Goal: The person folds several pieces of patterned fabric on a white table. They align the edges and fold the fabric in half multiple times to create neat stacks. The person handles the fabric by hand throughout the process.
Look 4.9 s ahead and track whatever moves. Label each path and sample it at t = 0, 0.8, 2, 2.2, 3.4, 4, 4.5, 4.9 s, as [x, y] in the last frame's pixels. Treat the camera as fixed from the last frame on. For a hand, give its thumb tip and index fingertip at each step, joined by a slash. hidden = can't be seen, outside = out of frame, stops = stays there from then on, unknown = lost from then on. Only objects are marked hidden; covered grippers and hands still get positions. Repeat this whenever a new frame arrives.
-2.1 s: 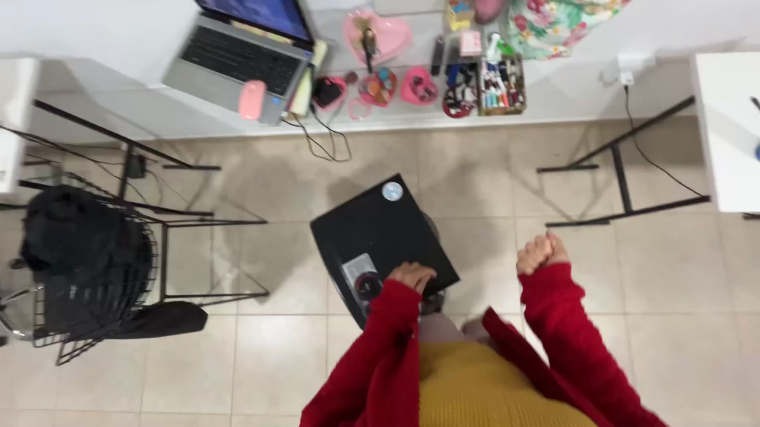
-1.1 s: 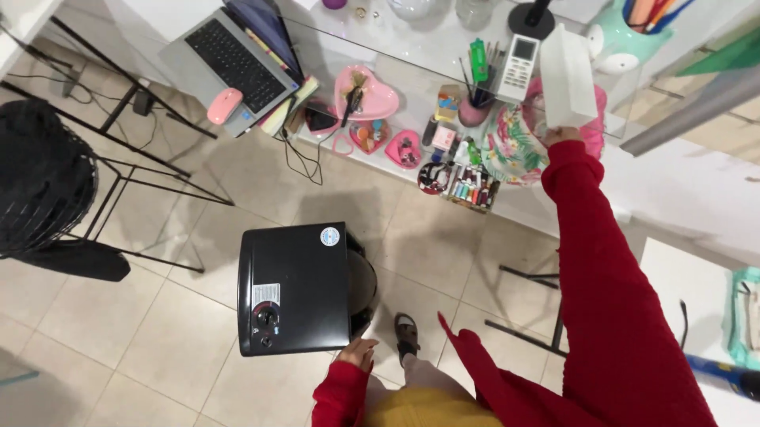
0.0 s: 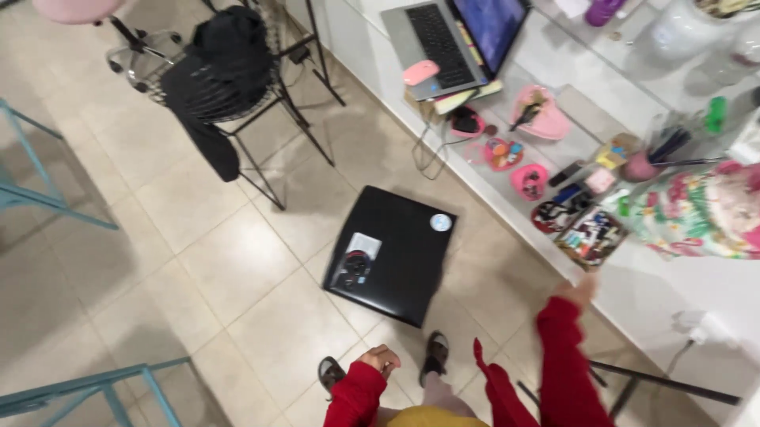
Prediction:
left hand: [392, 363]/[395, 365] [164, 334]/[163, 335] outside outside outside outside outside outside
right hand: [568, 278]/[594, 268] [342, 294]/[342, 296] outside outside outside outside outside outside

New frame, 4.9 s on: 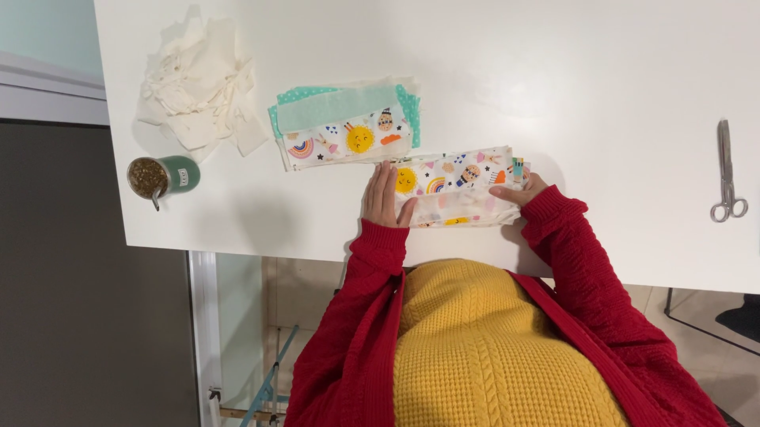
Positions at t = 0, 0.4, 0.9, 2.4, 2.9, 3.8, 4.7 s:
sun and rainbow print fabric piece with cream band: [454, 187] [454, 188] [454, 191] [557, 224] [638, 209] outside outside
sun and rainbow print fabric piece with cream band: hidden hidden hidden hidden hidden [544, 212] [580, 215]
stack of printed and cream fabric pieces: [458, 196] [459, 195] [459, 195] [509, 196] [501, 185] [496, 225] [496, 225]
left hand: [413, 197]/[392, 168] [413, 197]/[392, 169] [412, 197]/[393, 170] [478, 201]/[481, 183] [486, 196]/[490, 190] [520, 200]/[524, 180] [571, 215]/[564, 207]
right hand: [491, 192]/[492, 184] [493, 192]/[494, 184] [492, 192]/[493, 183] [522, 228]/[510, 225] [512, 212]/[504, 192] [565, 204]/[565, 184] [597, 205]/[605, 181]

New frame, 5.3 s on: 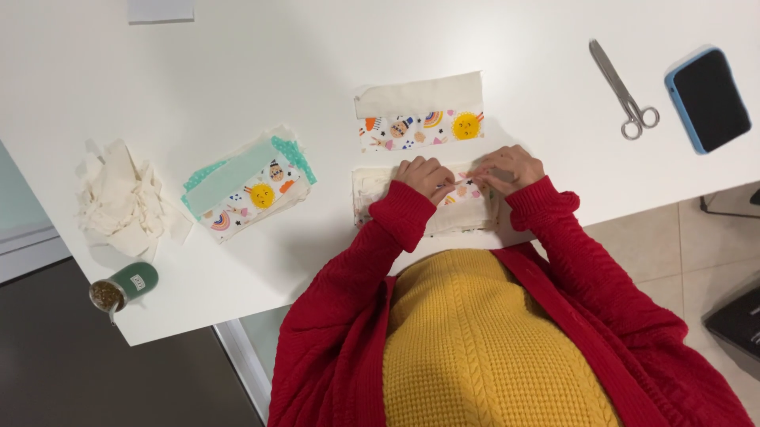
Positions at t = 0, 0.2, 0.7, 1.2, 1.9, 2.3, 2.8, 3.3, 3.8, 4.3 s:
sun and rainbow print fabric piece with cream band: [454, 202] [462, 207] [425, 133] [424, 123] [423, 108] [414, 102] [422, 106] [422, 106] [422, 106] hidden
sun and rainbow print fabric piece with cream band: hidden hidden [432, 207] [432, 207] [432, 207] [432, 207] [419, 210] [410, 195] [441, 170] [426, 105]
left hand: [451, 188]/[447, 184] [476, 202]/[475, 179] [380, 129]/[370, 111] [376, 106]/[374, 105] [408, 124]/[423, 101] [404, 135]/[391, 81] [399, 206]/[392, 191] [388, 192]/[374, 150] [407, 180]/[402, 163] [389, 115]/[376, 102]
right hand: [481, 176]/[482, 166] [474, 192]/[476, 178] [472, 132]/[470, 127] [476, 95]/[480, 88] [428, 129]/[422, 90] [430, 127]/[429, 77] [426, 187]/[420, 179] [421, 203]/[423, 200] [488, 134]/[482, 119] [472, 86]/[481, 77]

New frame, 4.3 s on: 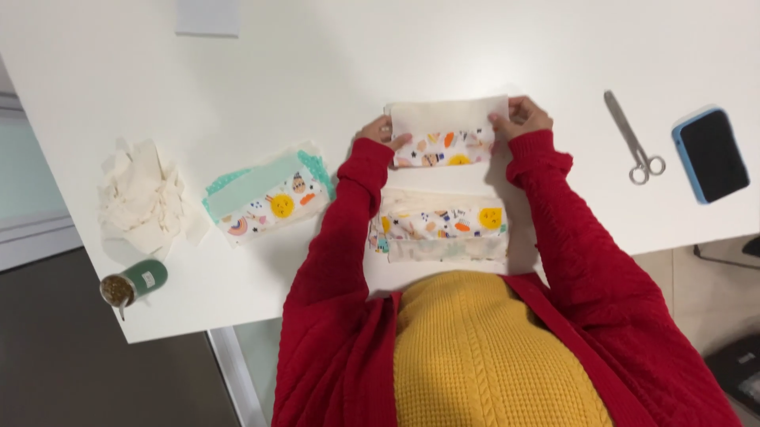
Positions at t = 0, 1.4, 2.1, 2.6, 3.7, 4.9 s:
sun and rainbow print fabric piece with cream band: [444, 232] [452, 201] [458, 135] [453, 128] [453, 128] hidden
jungle print fabric piece with cream band: hidden [450, 242] [450, 242] [439, 225] [455, 191] [455, 136]
jungle print fabric piece with cream band: hidden hidden hidden hidden [444, 242] [423, 232]
left hand: [410, 138]/[398, 125] [411, 220]/[415, 189] [414, 145]/[400, 125] [415, 216]/[412, 211] [400, 163]/[397, 158] [394, 215]/[393, 211]
right hand: [492, 119]/[501, 112] [477, 190]/[474, 182] [494, 135]/[518, 115] [476, 190]/[476, 182] [517, 165]/[519, 162] [417, 217]/[415, 205]

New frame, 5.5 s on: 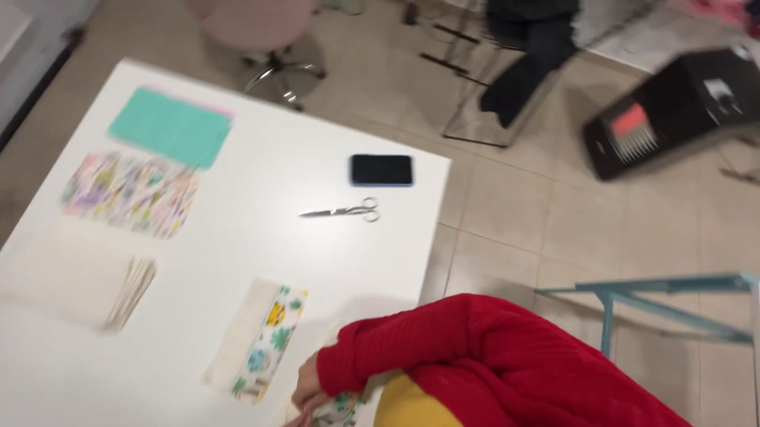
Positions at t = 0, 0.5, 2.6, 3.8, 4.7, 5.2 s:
jungle print fabric piece with cream band: [332, 409] [328, 397] [328, 383] [300, 370] [215, 360] [220, 352]
right hand: [307, 403]/[307, 400] [303, 401]/[305, 396] [326, 337]/[318, 337] [320, 305]/[325, 306] [267, 292]/[250, 282] [270, 323]/[243, 307]

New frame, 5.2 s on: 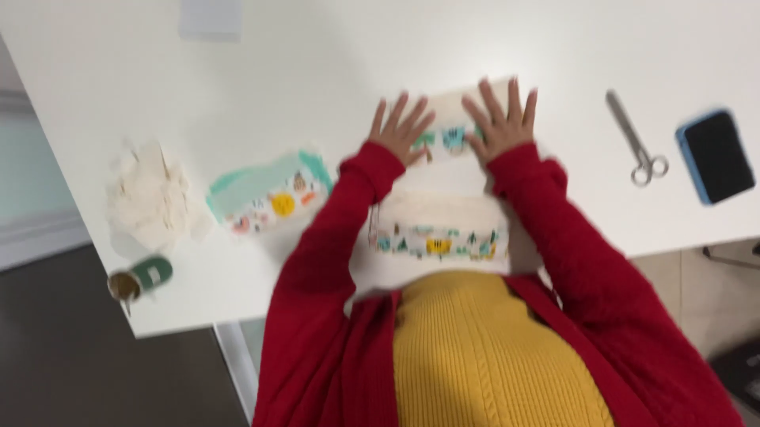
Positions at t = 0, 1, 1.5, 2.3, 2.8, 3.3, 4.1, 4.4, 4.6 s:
jungle print fabric piece with cream band: [451, 123] [455, 139] [455, 139] hidden hidden hidden hidden hidden hidden
jungle print fabric piece with cream band: [439, 229] [447, 234] [466, 165] [457, 134] [450, 134] [458, 132] hidden hidden hidden
jungle print fabric piece with cream band: hidden hidden [466, 227] [466, 227] [466, 227] [450, 229] [458, 130] [460, 136] [456, 128]
left hand: [424, 155]/[432, 116] [413, 221]/[410, 219] [403, 150]/[402, 152] [439, 152]/[450, 128] [419, 156]/[416, 125] [410, 225]/[406, 223] [399, 116]/[398, 124] [415, 130]/[412, 119] [449, 149]/[453, 124]
right hand: [464, 140]/[465, 102] [456, 233]/[446, 220] [513, 135]/[508, 128] [458, 137]/[444, 107] [479, 138]/[489, 88] [426, 224]/[418, 212] [502, 90]/[504, 85] [498, 102]/[498, 85] [456, 130]/[444, 106]

